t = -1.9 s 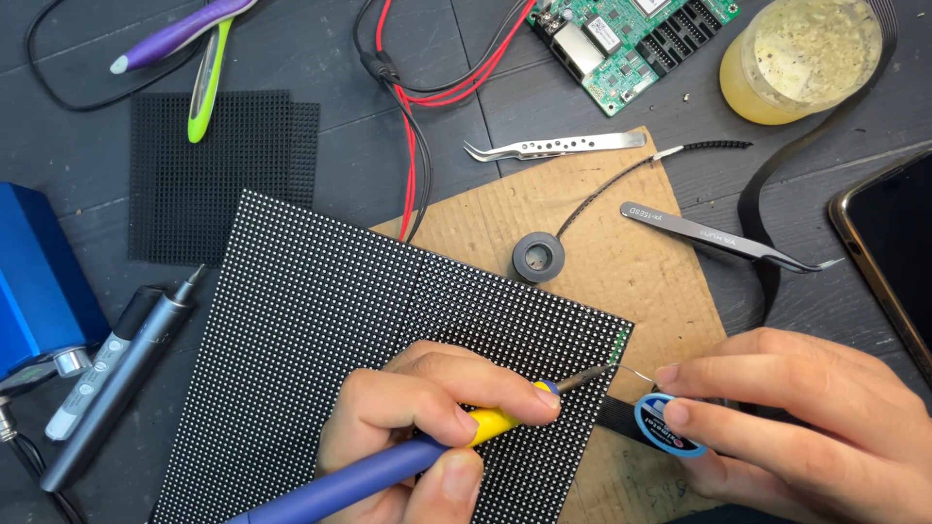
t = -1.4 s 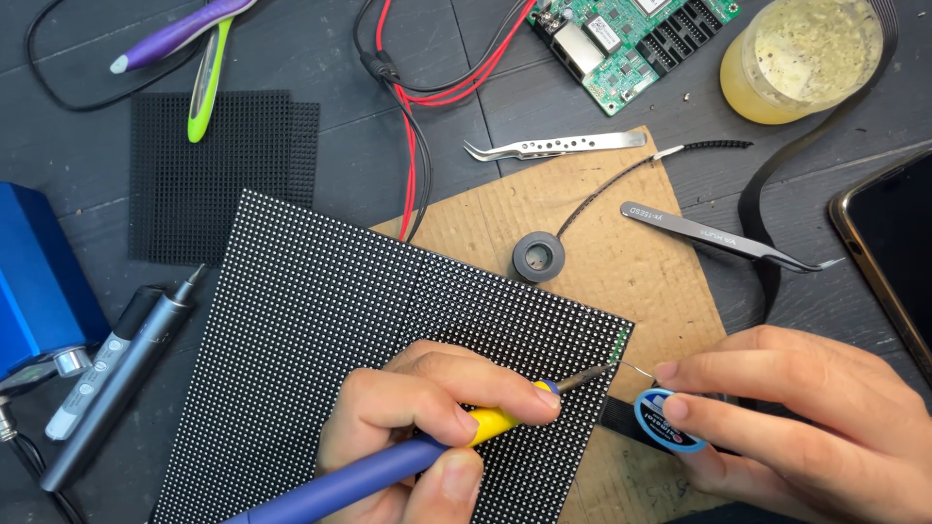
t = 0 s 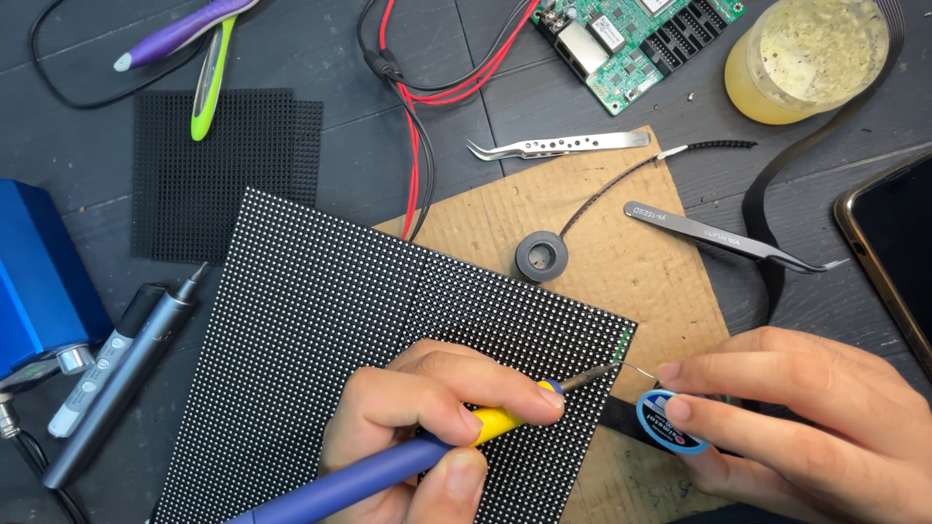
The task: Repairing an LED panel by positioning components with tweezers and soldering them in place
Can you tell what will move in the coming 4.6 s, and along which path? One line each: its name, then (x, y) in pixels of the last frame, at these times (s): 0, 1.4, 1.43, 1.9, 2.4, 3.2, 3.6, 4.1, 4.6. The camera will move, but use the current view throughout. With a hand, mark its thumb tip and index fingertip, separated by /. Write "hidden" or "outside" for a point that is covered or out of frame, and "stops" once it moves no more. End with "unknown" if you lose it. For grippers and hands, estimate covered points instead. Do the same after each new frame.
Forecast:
blue solder wire spool: (674, 421) (674, 420) (675, 420) (674, 419) (673, 419) (674, 420) (675, 420) (693, 425) (673, 417)
right hand: (688, 468)/(674, 408) (688, 467)/(675, 408) (688, 468)/(674, 408) (688, 467)/(675, 408) (687, 466)/(674, 407) (689, 468)/(674, 407) (689, 469)/(676, 409) (691, 470)/(695, 409) (694, 464)/(678, 402)

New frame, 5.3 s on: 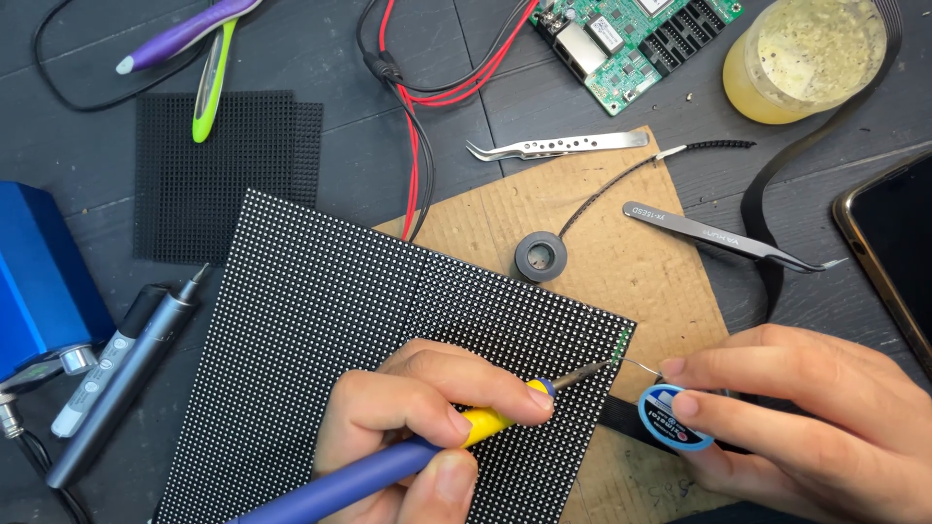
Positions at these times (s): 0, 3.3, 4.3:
blue and yellow soldering iron: (418, 451) hidden outside
blue solder wire spool: (676, 416) (677, 253) (701, 307)
black curved tweezers: (722, 239) hidden (808, 262)
right hand: (691, 463)/(679, 402) (661, 265)/(658, 201) outside

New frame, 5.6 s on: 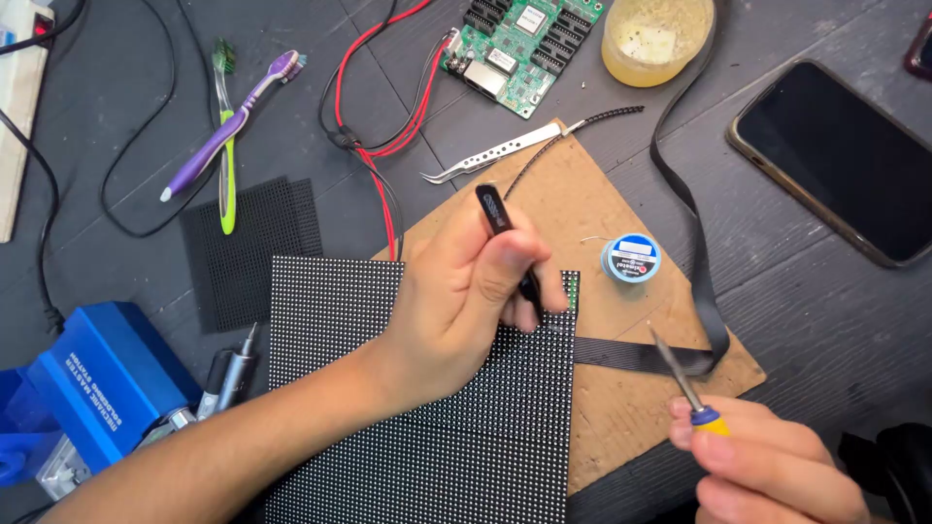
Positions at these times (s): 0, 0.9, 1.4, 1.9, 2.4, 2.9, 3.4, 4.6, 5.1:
blue and yellow soldering iron: (724, 444) (689, 444) (716, 445) (706, 441) (687, 430) (670, 425) (680, 442) (699, 476) (696, 466)
black curved tweezers: (514, 255) (506, 225) (515, 248) (529, 244) (534, 244) (533, 238) stops
left hand: (516, 238)/(534, 265) (521, 234)/(540, 218) (536, 261)/(544, 255) (546, 264)/(560, 247) (550, 264)/(565, 250) (550, 257)/(562, 249) (549, 255)/(564, 242) stops
right hand: (703, 506)/(713, 498) (666, 484)/(659, 447) (693, 492)/(682, 451) (691, 486)/(671, 453) (668, 471)/(648, 441) (660, 465)/(633, 433) (673, 475)/(643, 448) (656, 481)/(651, 471) (672, 488)/(661, 474)

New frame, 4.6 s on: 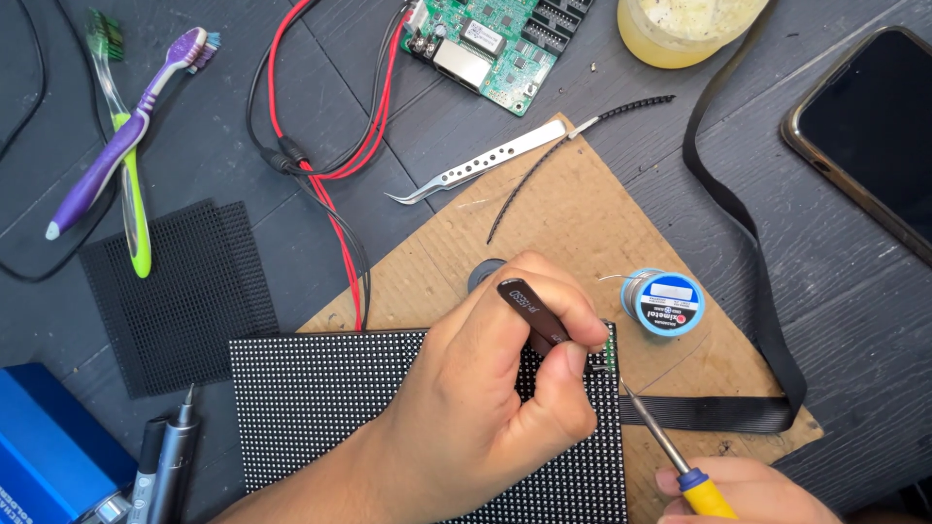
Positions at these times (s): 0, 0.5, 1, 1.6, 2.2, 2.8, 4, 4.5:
right hand: (669, 515)/(662, 501) outside/(678, 515) outside/(666, 489) outside/(669, 489) outside/(673, 520) outside/(669, 498) outside/(668, 506) outside/(661, 504)

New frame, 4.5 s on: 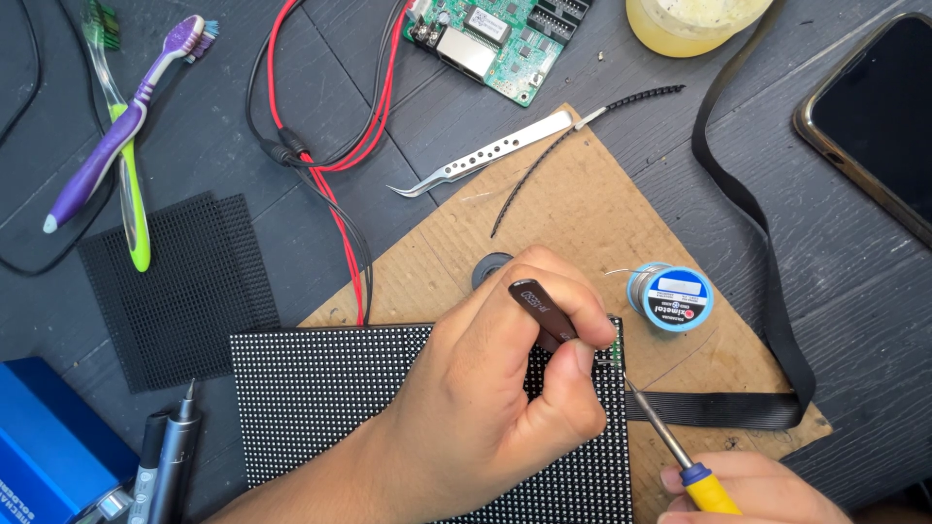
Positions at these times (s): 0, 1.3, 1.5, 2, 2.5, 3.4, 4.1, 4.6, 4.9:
right hand: (671, 522)/(664, 499) outside/(654, 509) outside/(651, 509) outside/(649, 514) outside/(676, 511) outside/(662, 508) outside/(666, 511) outside/(684, 517) outside/(680, 514)

